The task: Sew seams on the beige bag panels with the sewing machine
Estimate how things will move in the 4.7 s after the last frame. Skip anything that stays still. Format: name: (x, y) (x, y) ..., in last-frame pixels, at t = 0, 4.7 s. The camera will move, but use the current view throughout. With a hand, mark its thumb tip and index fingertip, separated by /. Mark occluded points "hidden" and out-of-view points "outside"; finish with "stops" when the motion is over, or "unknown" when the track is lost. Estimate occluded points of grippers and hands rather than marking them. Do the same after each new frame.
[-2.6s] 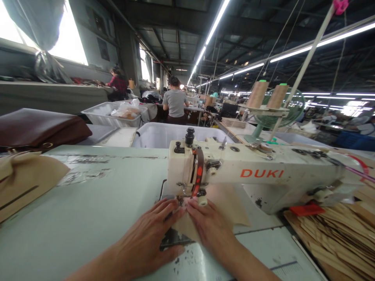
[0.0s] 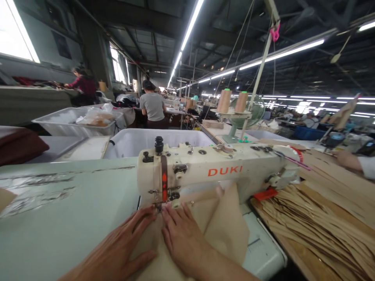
right hand: (162, 228)/(160, 210) (260, 207)/(264, 214)

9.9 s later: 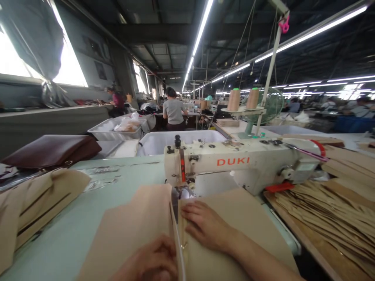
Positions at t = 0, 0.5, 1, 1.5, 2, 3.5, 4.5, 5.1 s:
beige rectangular fabric panel: (234, 230) (238, 227) (235, 230) (236, 239) (237, 238) (235, 235) (229, 210) (229, 210)
beige zipper strip: (183, 242) (188, 244) (189, 244) (187, 254) (188, 247) (186, 249) (185, 224) (186, 225)
beige bag panel with zipper slot: (135, 234) (142, 241) (145, 241) (144, 246) (139, 242) (140, 247) (146, 216) (146, 218)
left hand: (172, 271)/(177, 278) (179, 234)/(189, 215) (180, 207)/(181, 203) (185, 226)/(181, 225) (182, 263)/(181, 274) (175, 238)/(183, 212) (178, 227)/(182, 203) (179, 226)/(182, 201)
right hand: (186, 229)/(179, 215) (187, 231)/(178, 217) (188, 232)/(179, 214) (188, 231)/(179, 218) (188, 231)/(182, 220) (190, 229)/(179, 219) (190, 207)/(180, 199) (190, 207)/(182, 198)

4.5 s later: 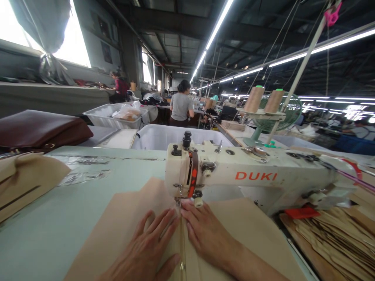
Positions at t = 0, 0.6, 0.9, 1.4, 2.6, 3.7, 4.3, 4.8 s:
beige rectangular fabric panel: (241, 238) (240, 237) (246, 252) (249, 265) (259, 278) (256, 272) (250, 259) (240, 233)
beige zipper strip: (182, 250) (182, 251) (182, 260) (184, 267) outside (185, 276) (183, 257) (181, 238)
beige bag panel with zipper slot: (132, 234) (131, 237) (127, 245) outside outside outside (124, 274) (131, 235)
right hand: (189, 225)/(178, 212) (190, 224)/(180, 210) (190, 223)/(180, 208) outside outside outside outside/(174, 274) (184, 262)/(172, 246)

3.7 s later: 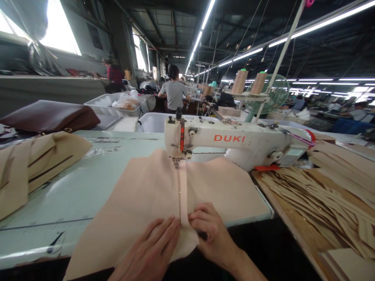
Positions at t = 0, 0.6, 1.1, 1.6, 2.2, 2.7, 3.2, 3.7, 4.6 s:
beige rectangular fabric panel: (223, 191) (222, 190) (219, 180) (215, 173) (219, 176) (217, 171) (216, 165) (216, 162) (214, 162)
beige zipper strip: (180, 195) (179, 191) (178, 185) (178, 175) (178, 173) (179, 169) (177, 165) hidden hidden
beige bag panel with zipper slot: (135, 215) (143, 197) (144, 182) (144, 173) (146, 179) (147, 175) (149, 167) (149, 165) (149, 163)
right hand: (194, 225)/(190, 231) (184, 210)/(174, 199) (181, 197)/(173, 189) (184, 179)/(173, 174) (182, 165)/(182, 168) (187, 164)/(185, 167) stops

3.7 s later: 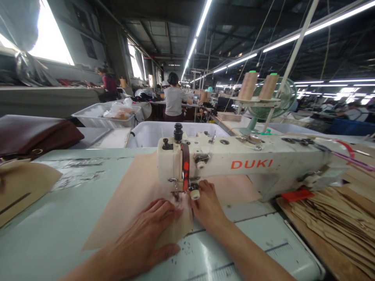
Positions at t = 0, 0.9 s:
left hand: (178, 249)/(186, 213) (180, 243)/(186, 204)

